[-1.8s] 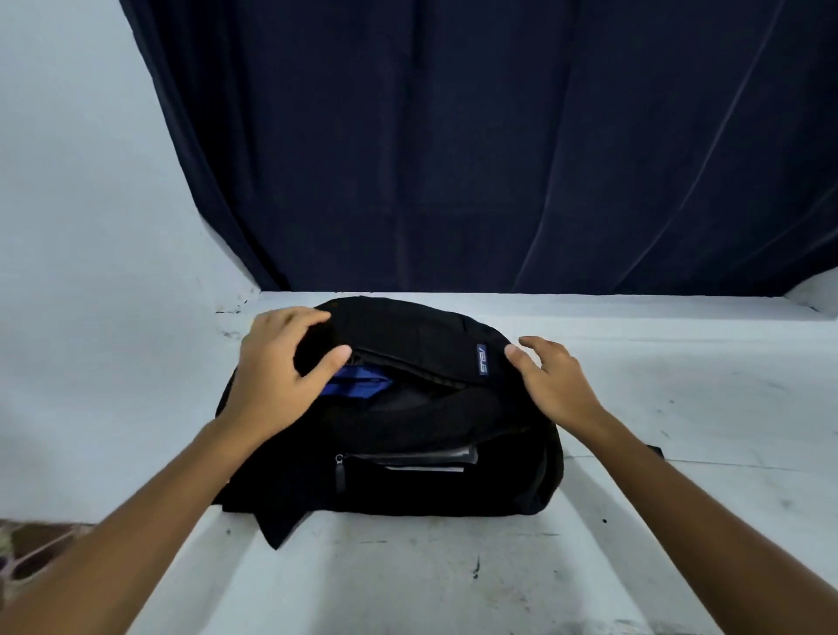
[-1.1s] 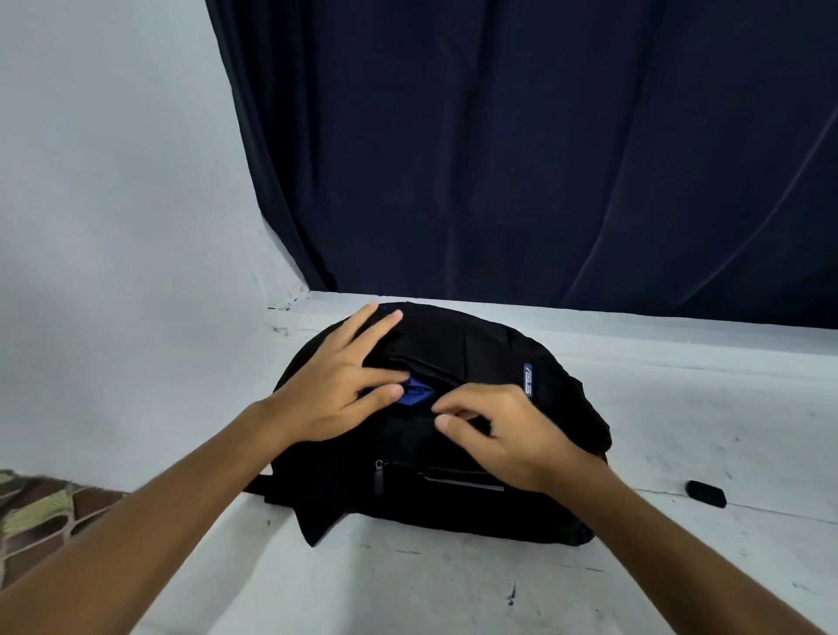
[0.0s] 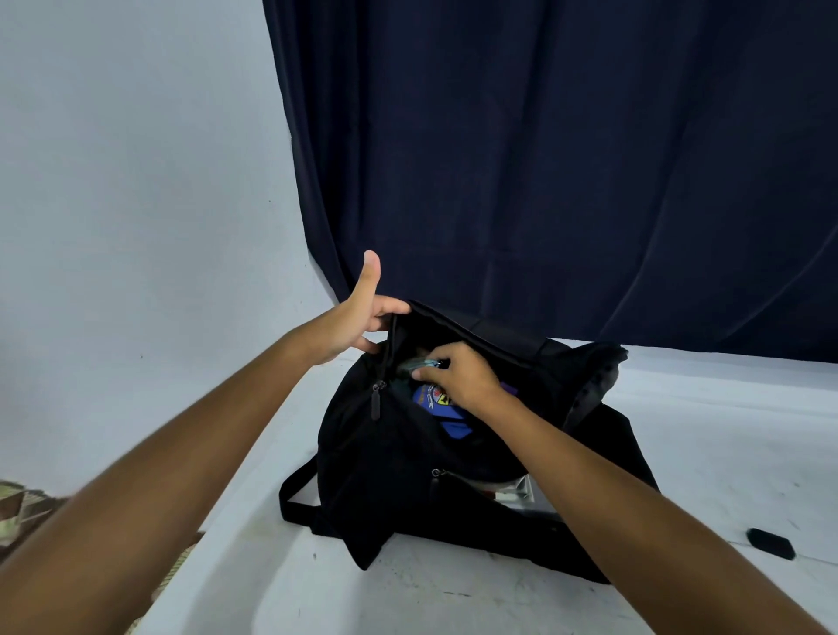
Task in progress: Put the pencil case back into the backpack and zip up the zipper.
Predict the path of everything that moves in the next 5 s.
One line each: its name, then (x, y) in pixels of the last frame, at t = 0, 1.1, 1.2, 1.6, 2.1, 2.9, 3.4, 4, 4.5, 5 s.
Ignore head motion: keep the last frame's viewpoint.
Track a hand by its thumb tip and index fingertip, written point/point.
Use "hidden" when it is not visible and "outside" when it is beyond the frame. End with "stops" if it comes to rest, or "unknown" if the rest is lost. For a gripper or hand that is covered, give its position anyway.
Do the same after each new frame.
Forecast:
translucent pencil case with teal zipper: (419, 364) (461, 368) (463, 366) (477, 372) (668, 442) outside outside outside outside outside
left hand: (377, 250)/(407, 309) (397, 267)/(429, 318) (399, 266)/(431, 320) (399, 268)/(436, 326) (568, 277)/(586, 357) outside outside outside/(836, 632) outside outside
right hand: (412, 372)/(423, 375) (491, 369)/(494, 379) (502, 362)/(503, 376) (565, 348)/(556, 360) (799, 361)/(787, 370) outside outside outside outside outside

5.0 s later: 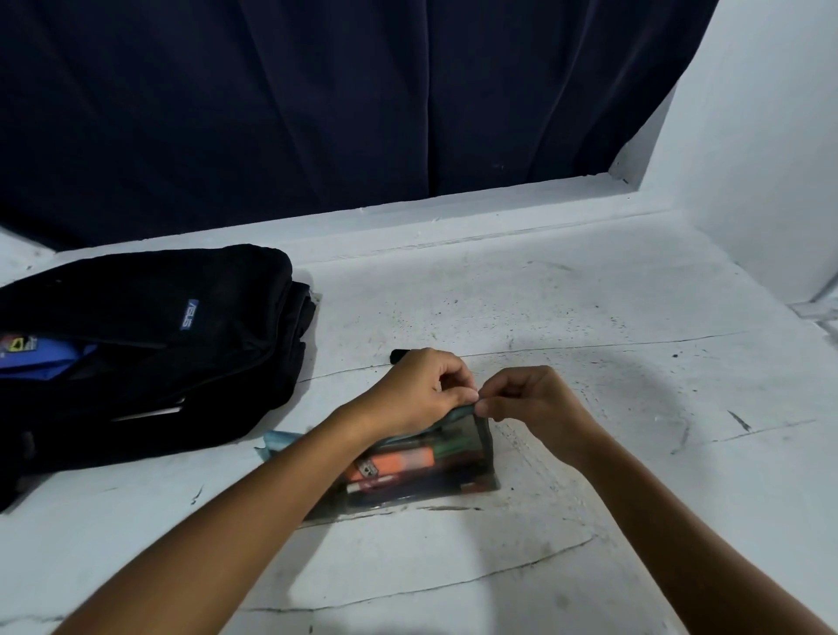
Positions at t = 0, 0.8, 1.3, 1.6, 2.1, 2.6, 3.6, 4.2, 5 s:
translucent pencil case with teal zipper: (393, 465) (393, 468) (399, 463) (397, 465) (396, 465) (393, 471) (397, 475) (394, 475) (388, 481)
small black eraser-like block: (399, 356) (399, 356) (399, 356) (399, 356) (399, 356) (399, 356) (399, 356) (399, 381) hidden
left hand: (476, 392)/(475, 398) (459, 398)/(477, 404) (445, 394)/(452, 415) (454, 390)/(470, 407) (437, 397)/(423, 422) (358, 439)/(347, 454) (383, 446)/(404, 432) (388, 470)/(403, 426) (335, 497)/(350, 466)
right hand: (476, 411)/(477, 405) (486, 410)/(475, 409) (494, 406)/(485, 404) (490, 405)/(482, 404) (489, 406)/(481, 405) (489, 415)/(481, 413) (409, 349)/(405, 344) (407, 392)/(400, 376) (419, 432)/(404, 462)

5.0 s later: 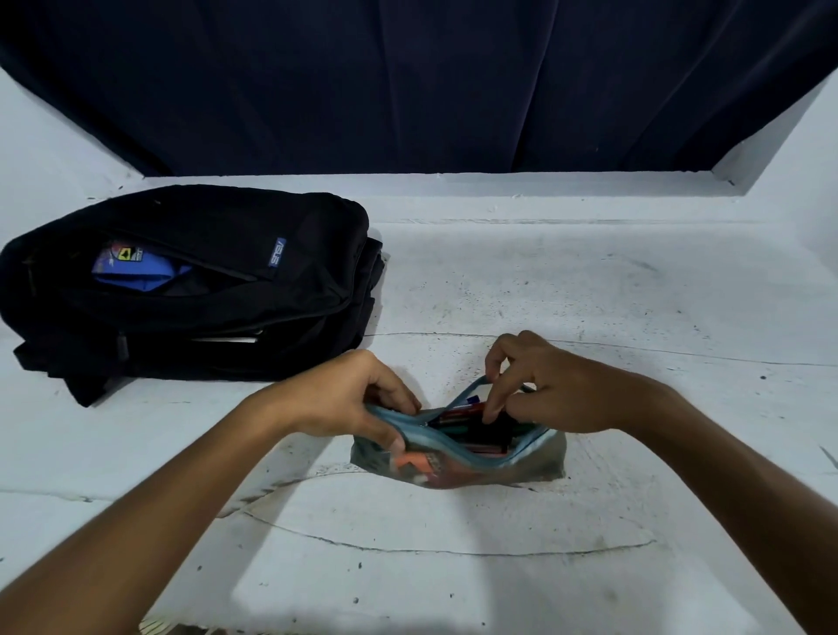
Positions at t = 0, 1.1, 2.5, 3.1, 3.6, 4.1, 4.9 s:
translucent pencil case with teal zipper: (458, 445) (456, 434) (443, 440) (435, 445) (428, 452) (424, 448) (426, 454)
left hand: (403, 449)/(418, 423) (400, 394)/(402, 393) (382, 382)/(380, 387) (374, 390)/(367, 394) (359, 391)/(359, 397) (363, 394)/(360, 395) (491, 464)/(490, 420)
right hand: (495, 404)/(481, 429) (387, 331)/(416, 397) (428, 339)/(473, 400) (466, 340)/(505, 402) (464, 353)/(506, 411) (522, 418)/(501, 412) (522, 365)/(506, 416)

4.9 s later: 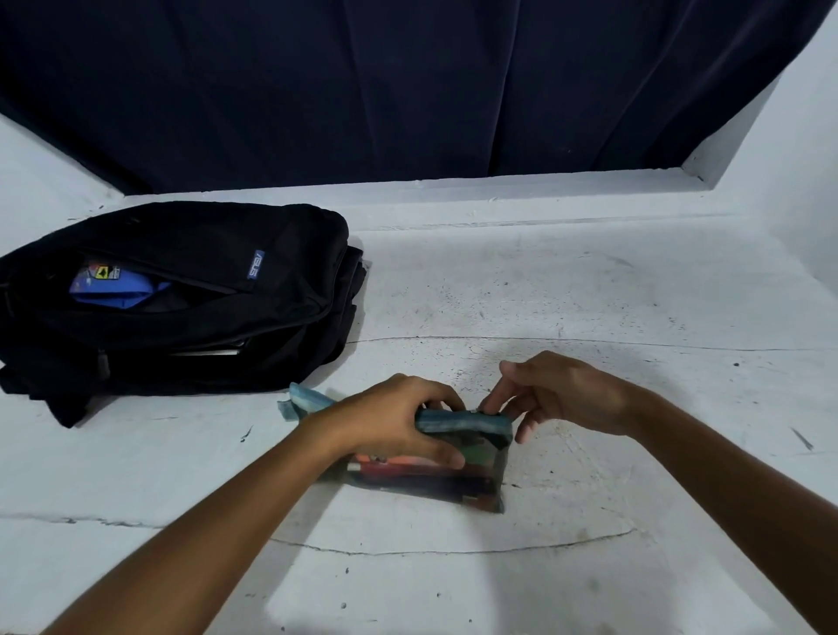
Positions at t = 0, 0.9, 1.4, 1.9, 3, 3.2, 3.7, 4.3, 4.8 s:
black backpack: (170, 300) (170, 300) (170, 300) (170, 300) (170, 300) (170, 300) (133, 305) (105, 303) (98, 307)
translucent pencil case with teal zipper: (406, 456) (403, 456) (405, 458) (407, 460) (271, 429) (186, 414) (64, 380) (31, 281) (33, 253)
left hand: (470, 462)/(469, 419) (466, 460)/(464, 429) (469, 453)/(474, 429) (467, 458)/(474, 420) (106, 315)/(113, 330) (16, 290)/(35, 288) (4, 228)/(105, 234) outside/(74, 199) outside/(59, 196)
right hand: (493, 363)/(483, 414) (470, 368)/(473, 421) (462, 342)/(467, 422) (471, 339)/(498, 422) (270, 425)/(268, 412) (183, 388)/(170, 379) (30, 363)/(90, 353) (30, 240)/(36, 277) (36, 273)/(91, 238)

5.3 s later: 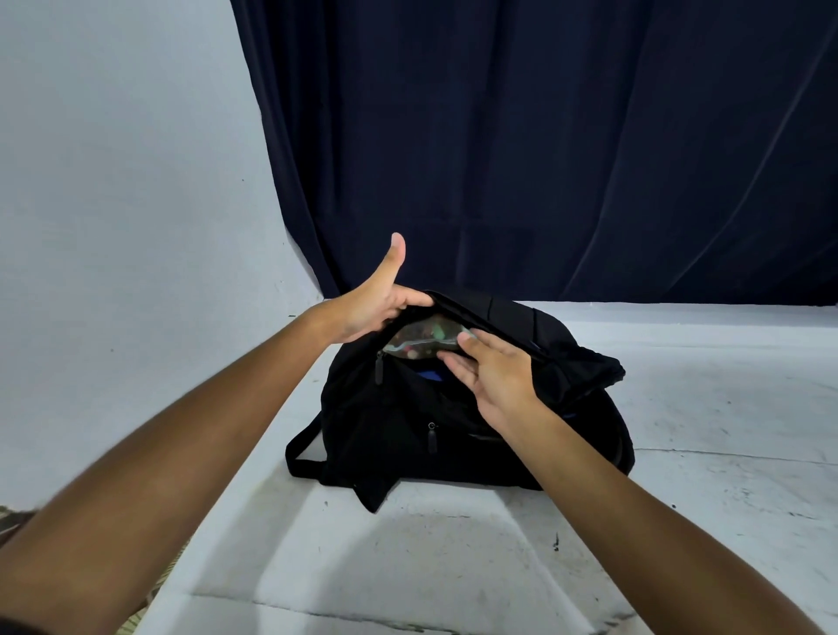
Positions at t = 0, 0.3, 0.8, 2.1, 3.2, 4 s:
left hand: (400, 240)/(431, 303) (401, 239)/(430, 305) (349, 296)/(376, 323) (382, 381)/(376, 374) (451, 390)/(448, 362) (448, 383)/(441, 379)
right hand: (460, 339)/(457, 334) (439, 347)/(433, 334) (396, 385)/(388, 397) (389, 377)/(388, 384) (467, 377)/(463, 390) (516, 394)/(506, 405)

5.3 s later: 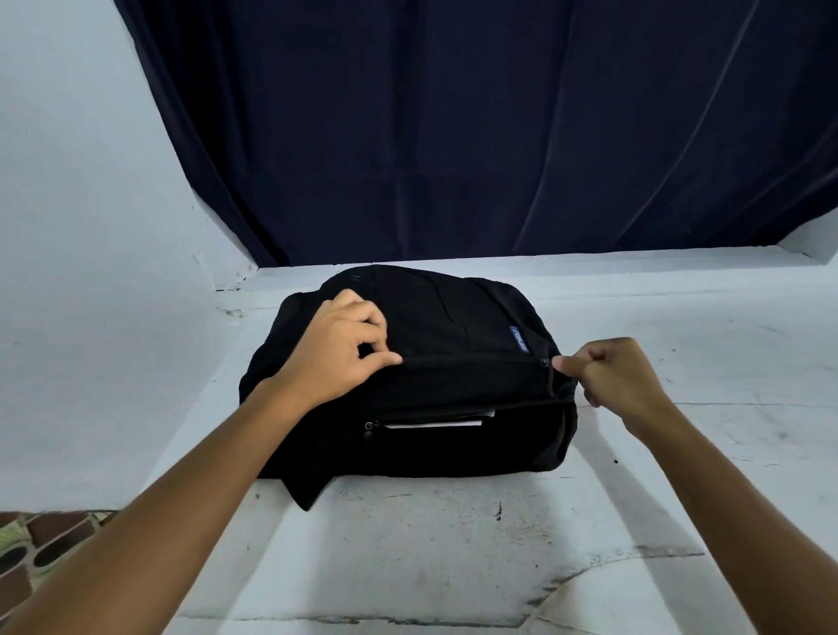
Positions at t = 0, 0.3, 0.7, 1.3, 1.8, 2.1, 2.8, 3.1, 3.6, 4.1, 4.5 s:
black backpack: (410, 376) (410, 375) (407, 378) (403, 376) (399, 373) (401, 375) (412, 371) (416, 374) (413, 372) (415, 388) (407, 423)
left hand: (405, 356)/(384, 362) (341, 383)/(330, 368) (334, 444)/(345, 413) (366, 434)/(362, 411) (354, 417)/(344, 418) (431, 433)/(431, 411) (530, 425)/(523, 421) (532, 439)/(520, 441) (402, 397)/(355, 411) (317, 386)/(345, 379) (279, 432)/(285, 421)
right hand: (555, 361)/(588, 385) (504, 361)/(519, 355) (348, 444)/(379, 459) (374, 436)/(389, 466) (540, 425)/(556, 454) (570, 430)/(575, 450) (582, 402)/(592, 419) (565, 349)/(577, 367) (570, 326)/(571, 366) (576, 368)/(520, 436) (496, 517)/(451, 570)

